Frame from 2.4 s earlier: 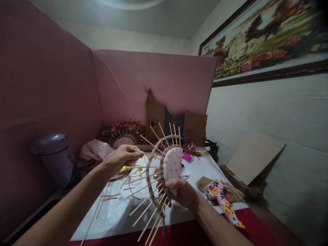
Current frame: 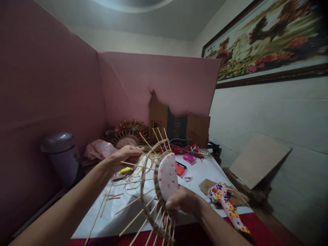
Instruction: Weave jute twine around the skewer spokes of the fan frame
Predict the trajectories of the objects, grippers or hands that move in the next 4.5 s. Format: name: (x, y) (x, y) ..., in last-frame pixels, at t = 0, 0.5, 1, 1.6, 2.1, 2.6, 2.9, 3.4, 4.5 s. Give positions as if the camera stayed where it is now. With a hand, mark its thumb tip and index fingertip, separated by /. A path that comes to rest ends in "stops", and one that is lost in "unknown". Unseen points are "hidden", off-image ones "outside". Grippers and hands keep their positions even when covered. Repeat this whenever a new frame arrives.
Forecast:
semicircular skewer fan frame with pink dotted center: (159, 178) (158, 178) (156, 178) (157, 180) (159, 181) (162, 171) (170, 160) (182, 153) (176, 159)
left hand: (145, 152)/(134, 156) (141, 147)/(138, 150) (144, 151)/(137, 151) (148, 146)/(144, 144) (150, 151)/(145, 154) (149, 160)/(150, 158) (151, 167)/(152, 168) (158, 182)/(158, 183) (155, 177)/(157, 167)
right hand: (168, 206)/(164, 201) (166, 204)/(162, 199) (165, 203)/(160, 199) (169, 210)/(164, 203) (169, 215)/(163, 206) (164, 188)/(158, 191) (169, 171)/(160, 174) (176, 165)/(173, 163) (172, 170)/(167, 168)

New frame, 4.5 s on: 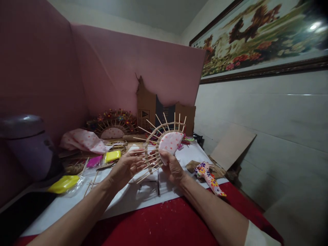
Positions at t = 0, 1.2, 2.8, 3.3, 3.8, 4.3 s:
semicircular skewer fan frame with pink dotted center: (165, 141) (163, 140) (166, 140) (156, 139) (135, 140) (129, 143)
left hand: (144, 159)/(145, 150) (144, 157)/(144, 150) (159, 159)/(160, 165) (146, 153)/(148, 151) (132, 143)/(134, 139) (122, 143)/(124, 139)

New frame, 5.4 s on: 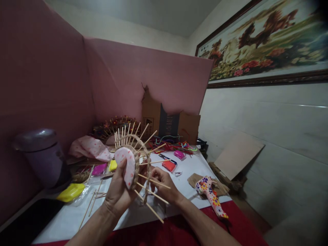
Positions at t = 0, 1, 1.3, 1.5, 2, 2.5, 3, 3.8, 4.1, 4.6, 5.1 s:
semicircular skewer fan frame with pink dotted center: (132, 163) (138, 164) (137, 164) (135, 162) (134, 162) (135, 162) (130, 161) (117, 155) (120, 155) (130, 161) (132, 162)
left hand: (130, 161)/(138, 156) (138, 164)/(144, 164) (136, 163)/(142, 164) (134, 162)/(140, 163) (134, 162)/(139, 163) (134, 162)/(139, 162) (130, 160)/(135, 160) (119, 155)/(124, 155) (122, 156)/(125, 156) (128, 159)/(133, 160) (134, 163)/(137, 163)
right hand: (148, 178)/(151, 180) (157, 172)/(155, 172) (158, 170)/(158, 170) (158, 169)/(159, 171) (156, 172)/(158, 174) (155, 173)/(156, 174) (152, 176)/(153, 177) (158, 178)/(155, 178) (156, 184)/(153, 183) (154, 174)/(154, 178) (153, 174)/(154, 179)

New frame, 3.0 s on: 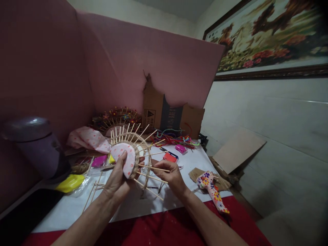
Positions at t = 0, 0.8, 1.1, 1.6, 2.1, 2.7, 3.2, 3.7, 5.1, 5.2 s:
semicircular skewer fan frame with pink dotted center: (131, 154) (117, 147) (120, 147) (131, 154) (133, 155) (127, 150) (125, 149) (118, 149) (125, 149) (123, 148)
left hand: (130, 154)/(135, 154) (119, 148)/(124, 148) (122, 149)/(125, 149) (128, 152)/(134, 153) (134, 156)/(138, 156) (134, 159)/(137, 156) (135, 158)/(137, 156) (128, 154)/(130, 150) (140, 165)/(146, 153) (140, 163)/(144, 151)
right hand: (153, 170)/(154, 172) (159, 173)/(157, 172) (158, 178)/(154, 177) (155, 169)/(156, 172) (154, 168)/(155, 173) (161, 167)/(160, 168) (158, 176)/(156, 176) (155, 182)/(150, 180) (153, 170)/(152, 173) (153, 169)/(153, 174)

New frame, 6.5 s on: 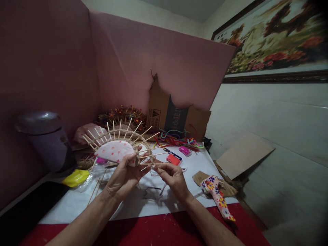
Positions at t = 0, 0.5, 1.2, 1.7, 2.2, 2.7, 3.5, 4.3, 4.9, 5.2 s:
semicircular skewer fan frame with pink dotted center: (119, 146) (116, 144) (121, 144) (122, 144) (127, 144) (125, 144) (140, 149) (138, 147) (137, 148) (143, 153)
left hand: (138, 154)/(142, 145) (139, 155)/(144, 149) (144, 159)/(144, 160) (142, 157)/(143, 153) (143, 158)/(148, 155) (143, 157)/(148, 155) (150, 166)/(158, 164) (147, 164)/(155, 160) (146, 163)/(152, 159) (146, 165)/(151, 161)
right hand: (158, 170)/(157, 173) (156, 176)/(154, 178) (163, 166)/(160, 169) (165, 163)/(163, 166) (169, 158)/(169, 162) (173, 159)/(173, 161) (168, 163)/(168, 163) (161, 166)/(164, 172) (162, 164)/(165, 170) (161, 168)/(163, 166)

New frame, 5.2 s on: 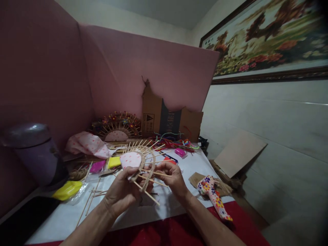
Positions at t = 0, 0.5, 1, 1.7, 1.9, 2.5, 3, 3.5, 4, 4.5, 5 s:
semicircular skewer fan frame with pink dotted center: (136, 159) (142, 162) (152, 165) (156, 146) (155, 142) (155, 139) (154, 139) (152, 141) (139, 151) (137, 167) (132, 164)
left hand: (140, 170)/(145, 167) (141, 175)/(147, 174) (139, 166)/(138, 157) (154, 122)/(155, 124) (154, 121)/(155, 121) (152, 120)/(153, 120) (152, 119)/(152, 120) (139, 129)/(144, 136) (133, 148)/(144, 156) (137, 165)/(143, 166) (132, 170)/(138, 164)
right hand: (155, 172)/(157, 171) (158, 171)/(161, 162) (165, 166)/(168, 170) (164, 122)/(171, 130) (161, 119)/(167, 127) (158, 119)/(164, 126) (157, 119)/(163, 126) (157, 117)/(164, 125) (152, 147)/(162, 150) (156, 186)/(158, 177) (157, 175)/(155, 176)

